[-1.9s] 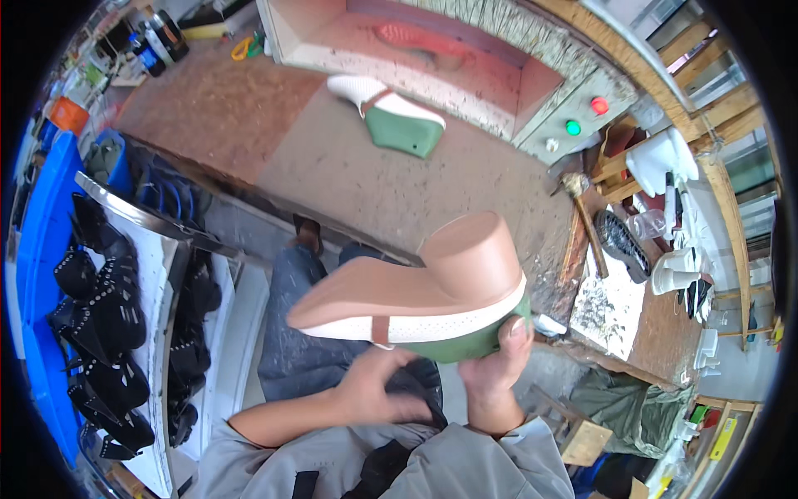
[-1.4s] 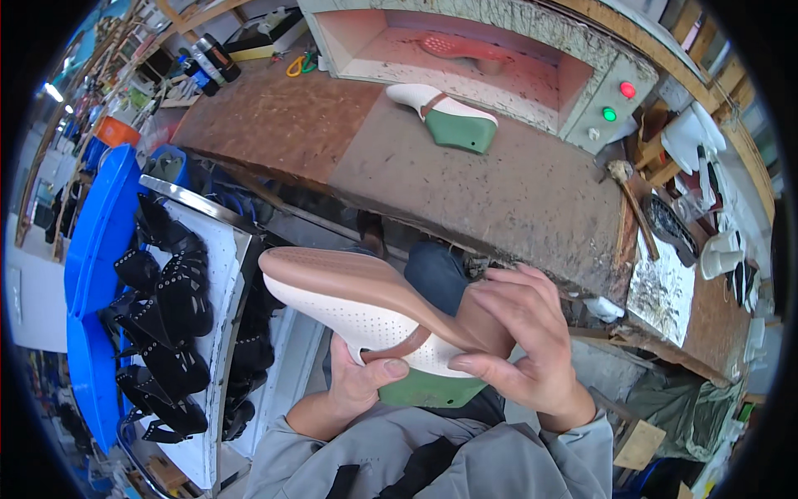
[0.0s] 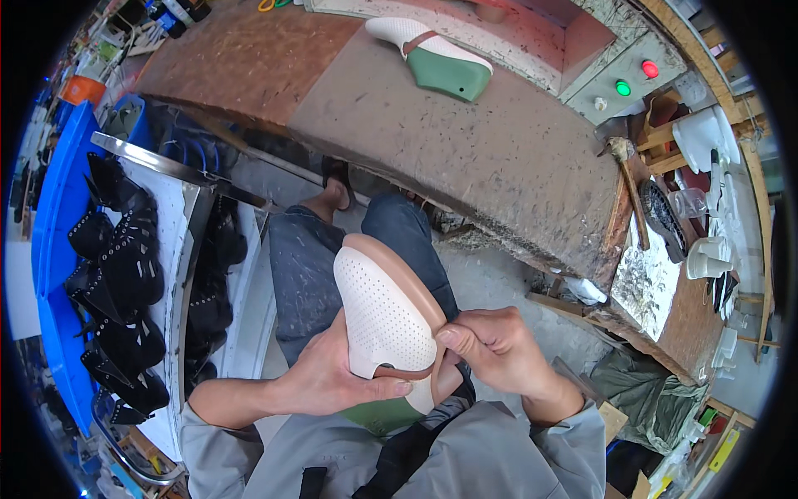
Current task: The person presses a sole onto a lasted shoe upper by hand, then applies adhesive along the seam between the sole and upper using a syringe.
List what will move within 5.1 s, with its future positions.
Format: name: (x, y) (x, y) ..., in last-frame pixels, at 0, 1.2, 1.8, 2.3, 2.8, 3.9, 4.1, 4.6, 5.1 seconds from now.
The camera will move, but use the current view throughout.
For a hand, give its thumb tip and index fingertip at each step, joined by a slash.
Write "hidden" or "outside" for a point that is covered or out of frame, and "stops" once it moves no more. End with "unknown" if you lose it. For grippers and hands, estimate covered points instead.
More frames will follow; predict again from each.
cream shoe with tan heeled sole on green last: (393, 337) (404, 357) (457, 334) (446, 330) (416, 286) (530, 175) (532, 171) (524, 169) (455, 232)
left hand: (405, 391)/(390, 306) (408, 404)/(414, 330) (449, 407)/(430, 311) (449, 383)/(427, 300) (434, 321)/(419, 236) (529, 275)/(542, 186) (535, 279)/(548, 189) (536, 270)/(541, 192) (439, 251)/(426, 217)
right hand: (438, 339)/(444, 347) (430, 439)/(398, 388) (505, 335)/(455, 249) (470, 383)/(449, 266) (486, 349)/(452, 287) (530, 279)/(536, 190) (548, 282)/(544, 198) (540, 288)/(548, 192) (478, 317)/(469, 258)

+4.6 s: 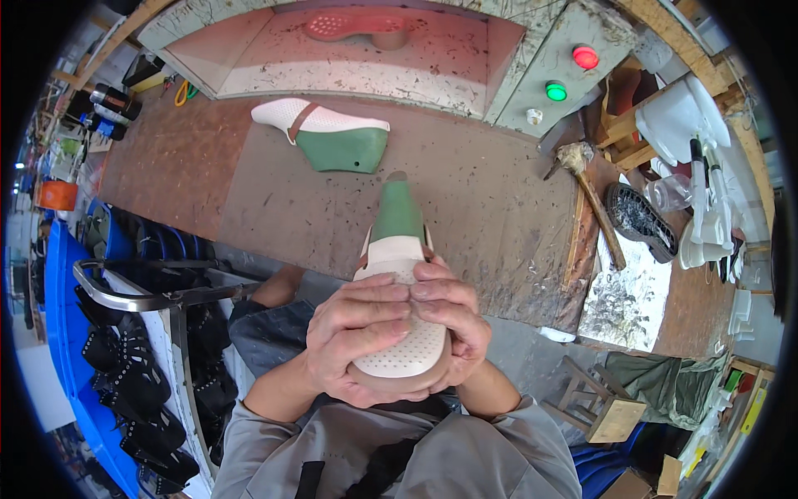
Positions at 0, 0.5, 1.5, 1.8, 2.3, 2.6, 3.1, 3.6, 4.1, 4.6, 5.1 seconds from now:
cream shoe with tan heeled sole on green last: (399, 284) (375, 325) (265, 371) (237, 363) (310, 436) (323, 440) (343, 438) (365, 439) (408, 381) (389, 455) (379, 407)
left hand: (427, 386)/(402, 328) (344, 365)/(350, 310) (284, 471)/(287, 333) (255, 476)/(258, 335) outside/(239, 415) (294, 496)/(291, 373) (335, 484)/(316, 412) (362, 457)/(358, 419) (327, 469)/(292, 378) (345, 497)/(356, 453) (347, 457)/(376, 399)
right hand: (430, 404)/(427, 308) (404, 405)/(400, 339) (370, 445)/(346, 409) (355, 464)/(338, 437) (365, 468)/(329, 425) (377, 480)/(332, 435) (369, 454)/(329, 417) (410, 464)/(377, 396) (414, 441)/(400, 362) (420, 469)/(399, 420) (415, 471)/(389, 406)

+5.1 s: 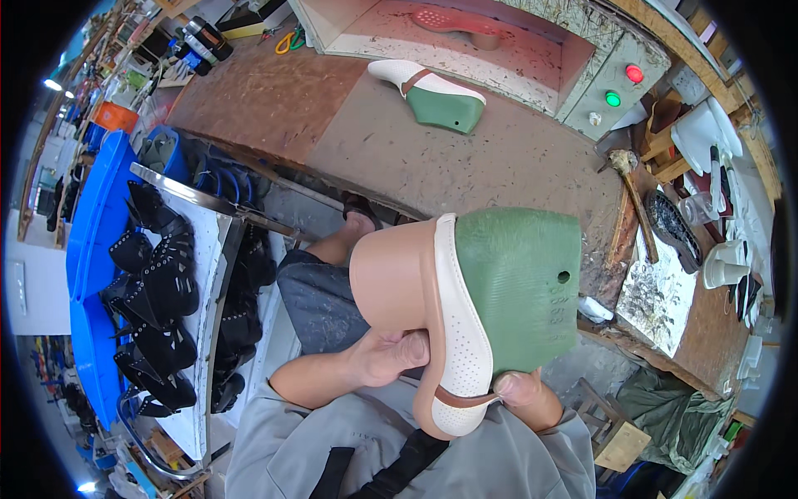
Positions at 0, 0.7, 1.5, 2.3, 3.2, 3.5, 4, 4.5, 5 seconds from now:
cream shoe with tan heeled sole on green last: (464, 306) (463, 285) (501, 229) (512, 180) (465, 193) (437, 206) (392, 209) (281, 246) (246, 261)
left hand: (423, 354)/(459, 302) (414, 345)/(460, 286) (449, 255)/(479, 229) (499, 245)/(508, 187) (422, 276)/(444, 206) (415, 210)/(443, 214) (380, 298)/(409, 219) (291, 385)/(323, 288) (254, 375)/(306, 252)
right hand: (485, 386)/(467, 316) (492, 349)/(469, 293) (518, 228)/(518, 204) (488, 262)/(529, 195) (450, 307)/(456, 234) (459, 378)/(437, 316) outside (436, 483)/(409, 427) (354, 340)/(344, 331)

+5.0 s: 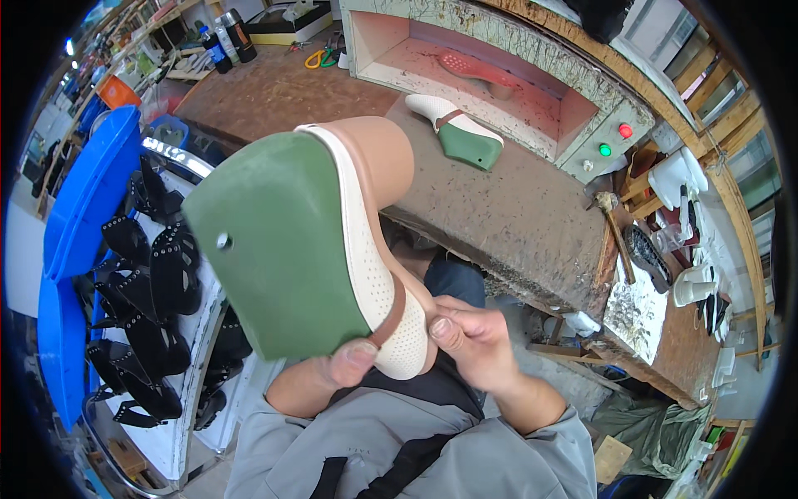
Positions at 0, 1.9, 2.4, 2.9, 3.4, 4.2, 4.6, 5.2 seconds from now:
cream shoe with tan heeled sole on green last: (324, 247) (434, 288) (327, 152) (279, 116) stops
cream shoe upper on green last: (459, 132) (459, 132) (459, 132) (459, 132) (452, 138) (467, 154) (445, 271) (426, 292)
tan block-heel sole: (478, 71) (478, 71) (478, 71) (478, 71) (478, 71) (478, 71) (478, 71) (459, 79)
left hand: (356, 358)/(388, 245) (342, 233)/(417, 251) (330, 154)/(342, 140) (296, 105)/(276, 106) (424, 103)/(422, 107) (457, 160)/(452, 123) (441, 264)/(443, 236) (422, 263)/(431, 261)
right hand: (431, 328)/(411, 324) (503, 287)/(487, 238) (384, 252)/(382, 215) (495, 217)/(498, 221) (511, 164)/(513, 168) (582, 170)/(590, 174) (519, 125)/(534, 116) (482, 105)/(498, 90)

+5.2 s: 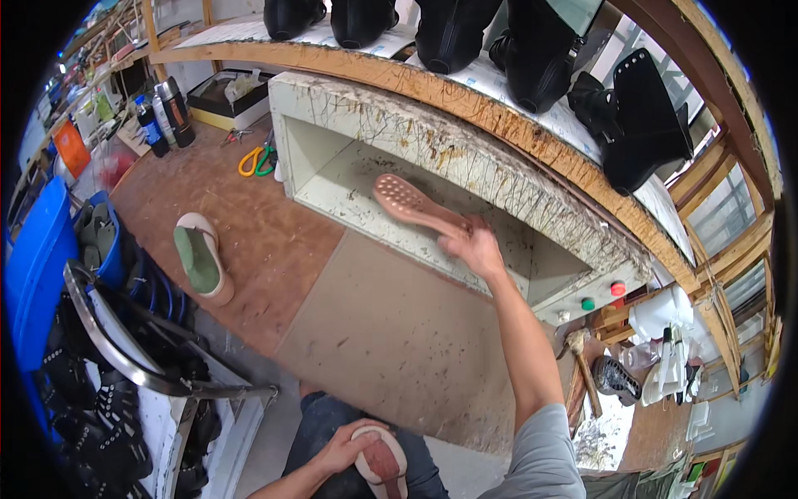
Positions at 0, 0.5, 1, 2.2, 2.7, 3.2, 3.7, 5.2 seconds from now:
cream shoe upper on green last: (380, 464) (368, 490) outside (395, 492) (405, 496) outside outside outside
tan block-heel sole: (421, 210) (394, 374) (394, 374) (363, 440) (371, 450) (376, 457) (378, 461) outside
left hand: (375, 435)/(384, 429) (341, 446)/(352, 431) outside (356, 446)/(363, 411) (361, 497)/(385, 425) outside/(394, 438) outside/(396, 445) outside/(429, 480)
right hand: (447, 245)/(466, 219) (421, 481)/(458, 436) outside outside/(394, 483) outside/(401, 486) outside/(406, 486) outside/(406, 486) outside

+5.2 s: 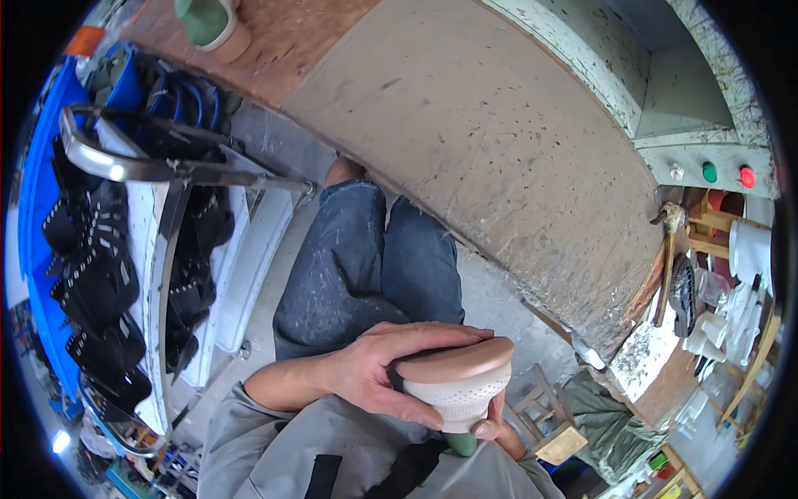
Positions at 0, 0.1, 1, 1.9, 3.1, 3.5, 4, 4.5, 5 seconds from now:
cream shoe upper on green last: (459, 399) (459, 406) (392, 446) (445, 416) (453, 422) (463, 426) (485, 408) (467, 420) (497, 395)
tan block-heel sole: (455, 361) (456, 368) (385, 404) (385, 378) (406, 393) (418, 401) (423, 401) (413, 411) (506, 341)
left hand: (436, 426)/(474, 332) (438, 427)/(470, 343) (376, 475)/(393, 436) (350, 347)/(401, 337) (393, 367)/(421, 357) (414, 389)/(432, 371) (423, 433)/(449, 368) (426, 431)/(447, 395) (429, 482)/(456, 419)
right hand: (481, 427)/(449, 355) (477, 437)/(447, 365) (435, 461)/(411, 392) (422, 433)/(453, 383) (428, 437)/(455, 387) (437, 437)/(461, 392) (457, 432)/(476, 371) (441, 435)/(463, 386) (581, 415)/(586, 329)

